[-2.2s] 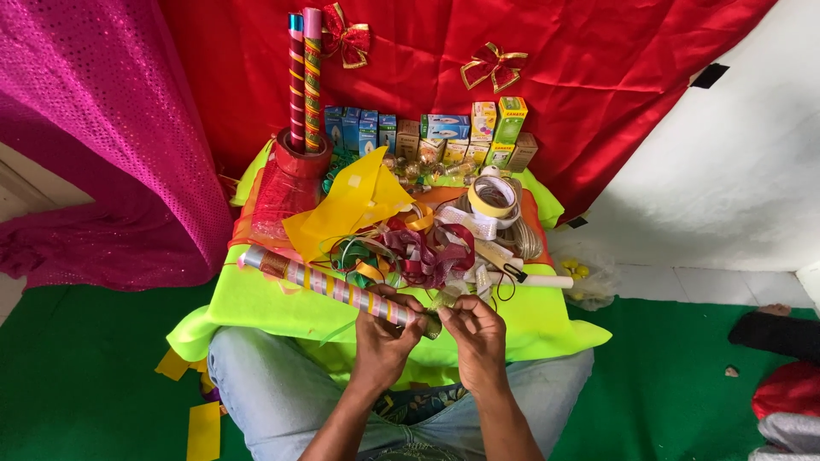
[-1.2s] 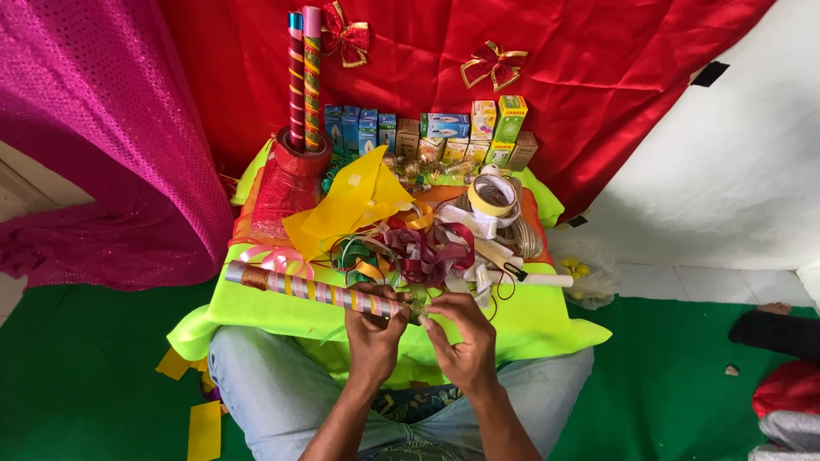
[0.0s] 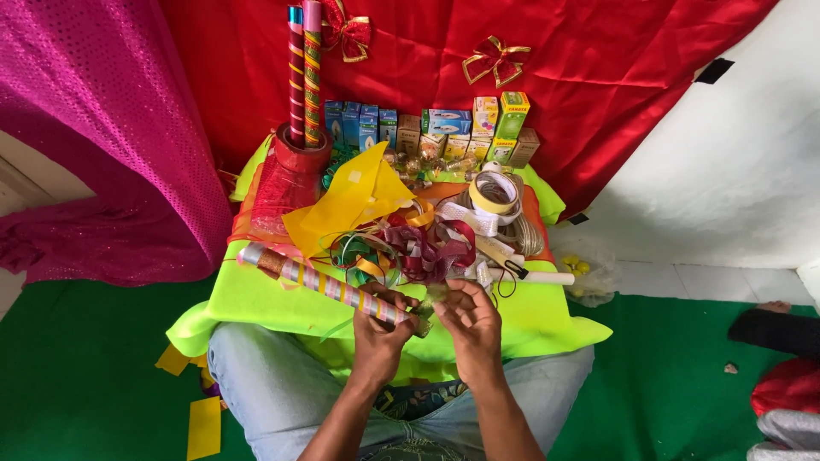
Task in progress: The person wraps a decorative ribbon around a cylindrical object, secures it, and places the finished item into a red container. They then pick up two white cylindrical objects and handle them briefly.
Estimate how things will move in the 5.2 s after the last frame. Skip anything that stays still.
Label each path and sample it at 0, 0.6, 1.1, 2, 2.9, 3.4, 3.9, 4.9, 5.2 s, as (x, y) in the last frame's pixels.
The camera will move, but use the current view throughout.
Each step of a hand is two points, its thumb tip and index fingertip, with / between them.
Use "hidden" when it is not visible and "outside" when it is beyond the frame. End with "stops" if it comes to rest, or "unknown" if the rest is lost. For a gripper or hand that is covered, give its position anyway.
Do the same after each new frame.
ribbon-wrapped silver and yellow tube: (333, 289) (328, 292) (329, 295) (345, 266) (341, 277) (333, 281) (337, 274) (343, 266) (354, 258)
left hand: (416, 318)/(392, 296) (403, 303)/(384, 297) (398, 300)/(381, 303) (418, 308)/(392, 282) (416, 306)/(394, 296) (416, 309)/(395, 302) (403, 301)/(392, 300) stops
right hand: (434, 308)/(447, 285) (419, 324)/(432, 303) (413, 327)/(413, 320) (428, 315)/(432, 297) (423, 318)/(421, 310) (419, 322)/(416, 309) (410, 322)/(416, 305) (412, 324)/(420, 302) (424, 317)/(428, 300)

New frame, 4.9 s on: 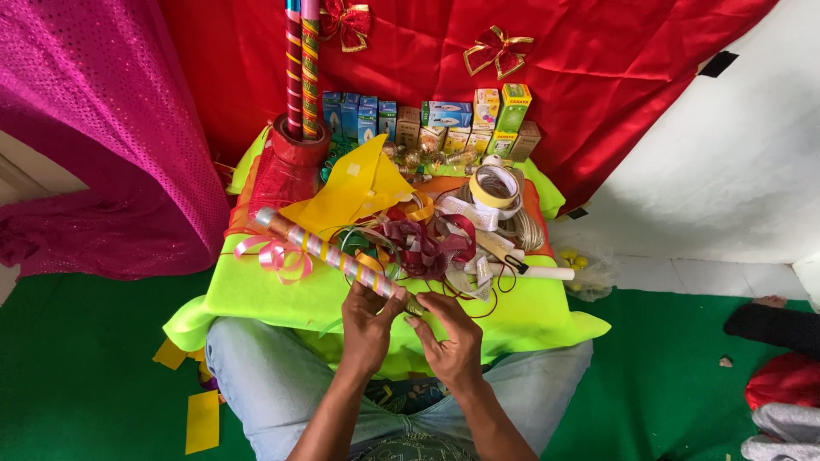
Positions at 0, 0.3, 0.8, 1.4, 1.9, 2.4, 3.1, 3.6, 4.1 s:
ribbon-wrapped silver and yellow tube: (341, 260) (352, 252) (363, 247) (379, 252) (398, 252) (408, 255) (401, 263) (402, 243) (295, 56)
left hand: (406, 292)/(393, 289) (404, 296)/(401, 281) (401, 291)/(390, 278) (400, 292)/(385, 285) (417, 295)/(411, 279) (393, 263)/(411, 243) (388, 231)/(402, 232) (408, 265)/(403, 237) (313, 83)/(292, 67)

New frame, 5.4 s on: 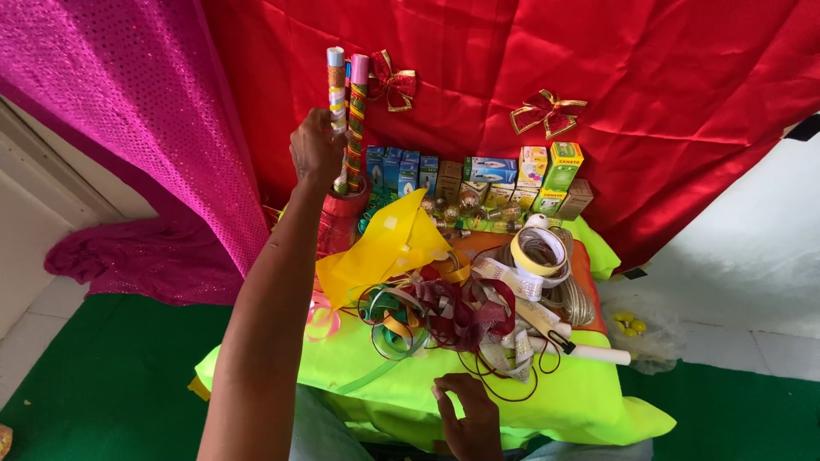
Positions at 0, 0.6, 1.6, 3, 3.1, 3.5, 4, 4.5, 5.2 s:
bunch of green, orange and silver ribbon loops: (395, 323) (395, 323) (395, 323) (395, 323) (395, 323) (395, 323) (390, 330) (425, 297) (433, 291)
left hand: (348, 134)/(332, 119) (340, 127)/(326, 114) (348, 141)/(334, 118) (396, 353)/(383, 332) (396, 355)/(382, 334) (373, 346)/(365, 335) (366, 346)/(361, 328) (355, 337)/(354, 325) (366, 345)/(366, 336)
right hand: (438, 390)/(436, 384) (440, 390)/(437, 382) (438, 390)/(437, 382) (438, 397)/(434, 391) (440, 396)/(436, 388) (436, 398)/(434, 390) (408, 348)/(411, 327) (442, 304)/(450, 300) (451, 348)/(452, 335)

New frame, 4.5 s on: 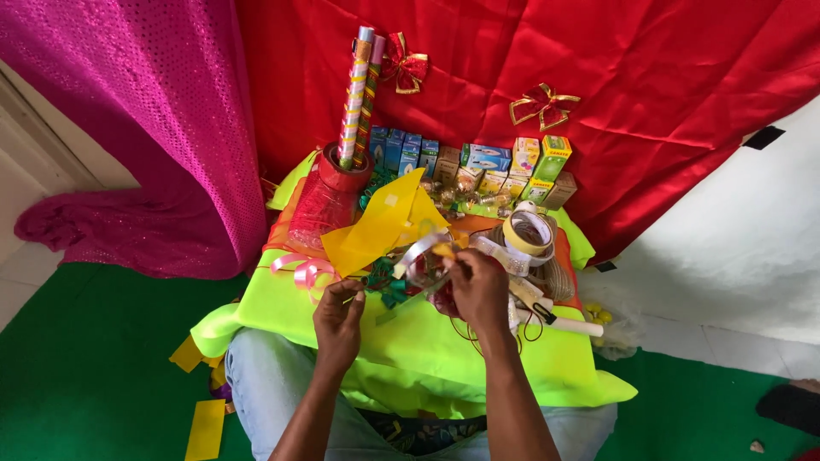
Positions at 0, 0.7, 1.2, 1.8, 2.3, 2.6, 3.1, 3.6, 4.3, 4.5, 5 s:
long white tube: (559, 323) (559, 323) (559, 323) (559, 323) (559, 323) (559, 323) (556, 321) (551, 333) (538, 342) (539, 345) (499, 275)
short white cylinder: hidden hidden hidden (439, 296) (452, 297) (425, 311) (424, 311) (424, 311) (424, 311) (424, 311) hidden
tangle of maroon and white ribbon and cord: (448, 295) (448, 295) (448, 295) (448, 295) (448, 295) (448, 295) (448, 295) (448, 295) (448, 295) (448, 295) (473, 286)
left hand: (360, 294)/(360, 283) (370, 302)/(370, 294) (382, 309)/(380, 300) (386, 310)/(383, 304) (389, 311)/(385, 303) (393, 315)/(387, 301) (391, 314)/(387, 301) (391, 314)/(386, 303) (391, 314)/(385, 304) (391, 314)/(385, 303) (387, 307)/(384, 297)
right hand: (444, 265)/(450, 262) (451, 302)/(452, 292) (433, 319)/(436, 294) (447, 318)/(449, 304) (465, 316)/(468, 300) (435, 337)/(433, 323) (555, 333)/(559, 317) (541, 348)/(547, 322) (542, 336)/(554, 315) (551, 349)/(573, 324) (512, 297)/(507, 276)

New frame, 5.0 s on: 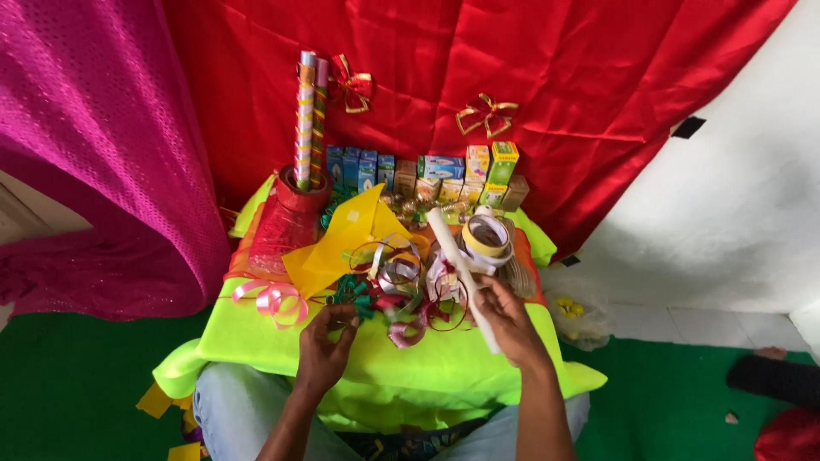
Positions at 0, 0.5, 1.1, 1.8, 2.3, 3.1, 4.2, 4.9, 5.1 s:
long white tube: (464, 279) (413, 290) (409, 299) (431, 302) (448, 305) (458, 303) (455, 302) stops
tangle of maroon and white ribbon and cord: (437, 292) (403, 297) (402, 301) (401, 296) (411, 299) stops
left hand: (355, 322)/(352, 313) (368, 289)/(368, 281) (382, 300)/(377, 291) (364, 287)/(366, 286) (394, 308)/(393, 304) (384, 298)/(385, 298) (405, 310)/(409, 317) (368, 280)/(374, 284) (370, 276)/(375, 281)
right hand: (475, 299)/(470, 279) (418, 318)/(415, 288) (418, 327)/(415, 296) (441, 322)/(429, 298) (424, 325)/(432, 315) (429, 320)/(438, 310) (424, 318)/(433, 308) (424, 313)/(430, 308) (423, 317)/(426, 313)

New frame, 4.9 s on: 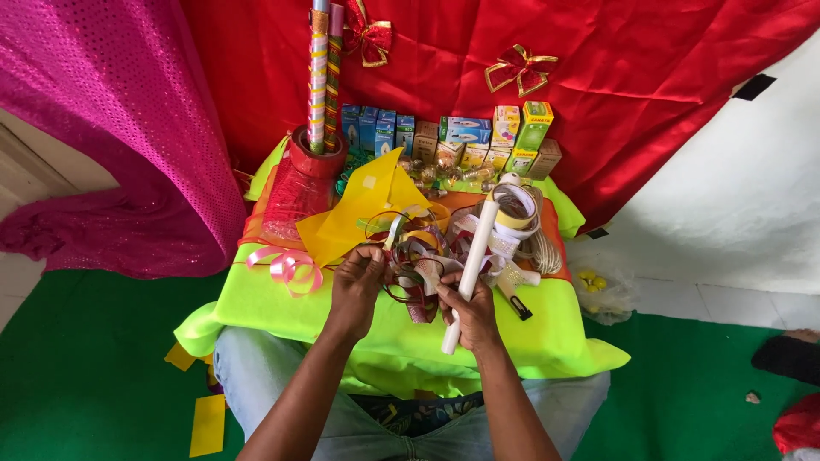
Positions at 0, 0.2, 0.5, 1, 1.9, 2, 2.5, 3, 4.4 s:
long white tube: (470, 277) (467, 278) (458, 270) (448, 263) (464, 258) (469, 254) (473, 261) (469, 264) (465, 272)
left hand: (379, 254)/(385, 258) (381, 249)/(386, 255) (377, 247)/(387, 253) (378, 252)/(389, 263) (368, 255)/(372, 257) (360, 254)/(364, 256) (398, 262)/(392, 247) (413, 283)/(415, 272) (412, 275)/(417, 284)
right hand: (437, 288)/(444, 283) (436, 293)/(439, 289) (436, 285)/(437, 282) (420, 278)/(424, 273) (435, 273)/(442, 273) (441, 267)/(445, 268) (440, 280)/(444, 272) (436, 283)/(440, 274) (433, 289)/(437, 282)

